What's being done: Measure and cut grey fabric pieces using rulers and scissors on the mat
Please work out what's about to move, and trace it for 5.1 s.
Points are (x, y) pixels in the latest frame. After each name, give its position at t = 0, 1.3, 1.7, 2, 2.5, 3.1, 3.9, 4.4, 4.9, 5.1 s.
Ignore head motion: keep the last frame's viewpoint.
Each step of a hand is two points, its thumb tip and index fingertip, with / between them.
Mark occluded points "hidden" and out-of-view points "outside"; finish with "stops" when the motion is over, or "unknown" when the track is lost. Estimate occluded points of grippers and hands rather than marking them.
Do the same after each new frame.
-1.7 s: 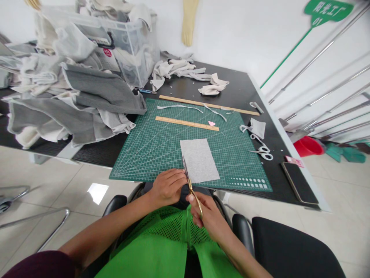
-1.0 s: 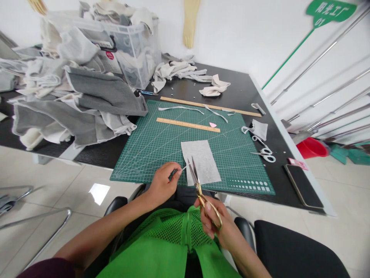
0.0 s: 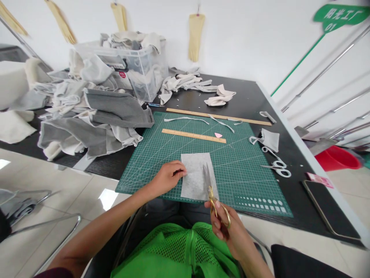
gold-handled scissors: (211, 194) (209, 200) (213, 199) (211, 195) (199, 184) (219, 134) (219, 139) stops
light grey fabric rectangle: (198, 176) (200, 171) (200, 171) (200, 171) (200, 171) (200, 171) (200, 171) (200, 171) (200, 171) (197, 168)
thin grey fabric offcut: hidden (188, 165) (188, 164) (178, 160) (180, 148) (178, 144) (191, 140) (204, 146) (252, 138) (256, 138)
left hand: (185, 172)/(187, 175) (182, 170)/(186, 170) (185, 177)/(190, 169) (174, 165)/(174, 163) (180, 148)/(180, 148) (176, 144)/(183, 141) (189, 139)/(187, 141) (203, 146)/(201, 148) (198, 155)/(199, 147) (195, 154)/(196, 146)
right hand: (215, 201)/(207, 207) (215, 208)/(204, 214) (220, 207)/(208, 213) (214, 205)/(206, 210) (201, 190)/(195, 195) (223, 143)/(222, 137) (225, 147)/(225, 148) (205, 152)/(206, 138) (255, 138)/(253, 137) (252, 137)/(258, 132)

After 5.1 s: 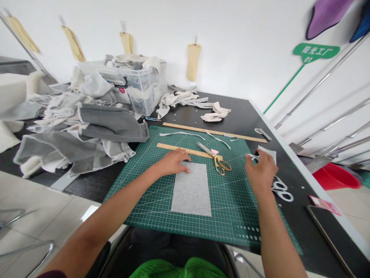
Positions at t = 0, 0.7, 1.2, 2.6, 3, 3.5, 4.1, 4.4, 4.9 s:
left hand: (190, 173)/(192, 163) (186, 168)/(189, 159) (185, 168)/(187, 160) (182, 159)/(182, 155) (183, 162)/(182, 155) (183, 162)/(182, 155) (182, 163)/(182, 155) (181, 156)/(182, 156) (178, 154)/(179, 156)
right hand: (249, 156)/(255, 151) (197, 168)/(194, 170) (205, 164)/(201, 164) (191, 179)/(189, 176) (189, 190)/(188, 179) (189, 190)/(187, 179) (189, 189)/(188, 178) (205, 163)/(204, 166) (207, 162)/(204, 162)

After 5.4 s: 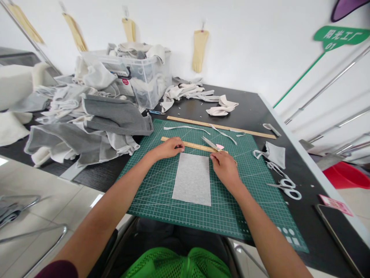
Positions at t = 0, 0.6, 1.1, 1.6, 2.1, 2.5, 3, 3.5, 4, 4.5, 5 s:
light grey fabric rectangle: (193, 178) (193, 178) (192, 177) (192, 184) (191, 186) (192, 187) (193, 185) (192, 186) (195, 176) (190, 177) (197, 162)
left hand: (183, 149)/(183, 151) (184, 154)/(185, 152) (186, 151)/(188, 152) (179, 179)/(183, 177) (181, 180)/(184, 180) (196, 176)/(198, 171) (195, 179)/(196, 174) (194, 181)/(196, 174) (194, 174)/(198, 163) (200, 170)/(194, 165) (203, 155)/(199, 146)
right hand: (213, 156)/(210, 157) (209, 157)/(207, 157) (210, 156)/(208, 157) (208, 186)/(207, 187) (206, 195)/(204, 194) (202, 180)/(201, 175) (204, 174)/(200, 175) (203, 176)/(201, 176) (209, 159)/(207, 157) (208, 158)/(208, 153) (205, 158)/(209, 151)

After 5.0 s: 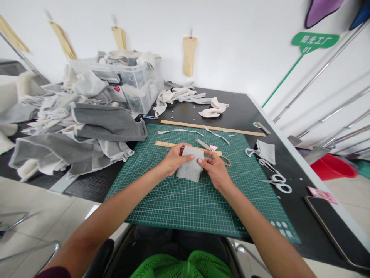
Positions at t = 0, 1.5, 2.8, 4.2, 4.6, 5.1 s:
light grey fabric rectangle: (191, 164) (199, 175) (191, 160) stops
left hand: (196, 157)/(192, 148) (200, 160)/(200, 161) (185, 143)/(185, 145) stops
right hand: (199, 159)/(203, 152) (200, 161)/(200, 163) (196, 164)/(204, 159) (211, 154)/(214, 154) (211, 153)/(213, 151) (208, 156)/(208, 151)

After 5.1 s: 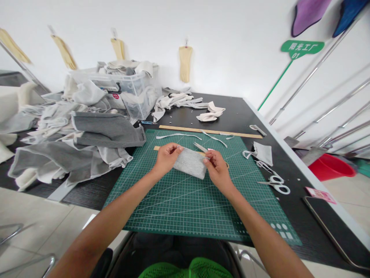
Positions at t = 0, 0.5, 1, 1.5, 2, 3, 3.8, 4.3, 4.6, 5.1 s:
light grey fabric rectangle: (191, 163) (187, 169) (182, 176) (185, 184) (193, 174) (197, 177) (199, 177) stops
left hand: (182, 148)/(181, 151) (183, 150)/(183, 154) (186, 157)/(185, 160) (193, 167)/(193, 170) (197, 164)/(195, 167) (197, 164)/(197, 165) (197, 163)/(198, 167) (198, 165)/(197, 169) (199, 165)/(197, 172) (201, 168)/(201, 171)
right hand: (205, 159)/(205, 154) (202, 169)/(196, 168) (192, 179)/(186, 179) (191, 178)/(189, 179) (196, 169)/(195, 167) (198, 166)/(196, 168) (200, 164)/(198, 165) stops

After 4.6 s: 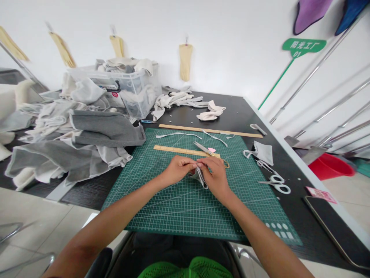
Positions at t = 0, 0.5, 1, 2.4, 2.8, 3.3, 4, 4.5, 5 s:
light grey fabric rectangle: (200, 177) (201, 177) (197, 179) (202, 166) (200, 168) (197, 175) (195, 161) stops
left hand: (199, 165)/(197, 171) (201, 168)/(202, 170) (198, 167)/(196, 170) (203, 177)/(202, 154) (201, 167)/(198, 166) (200, 165)/(199, 172) (191, 155)/(190, 160) stops
right hand: (199, 164)/(196, 163) (201, 164)/(197, 164) (197, 169)/(196, 166) (212, 157)/(211, 157) (208, 159)/(208, 159) (201, 163)/(200, 163) (199, 159)/(197, 165) (200, 160)/(198, 161) (204, 161)/(204, 157)

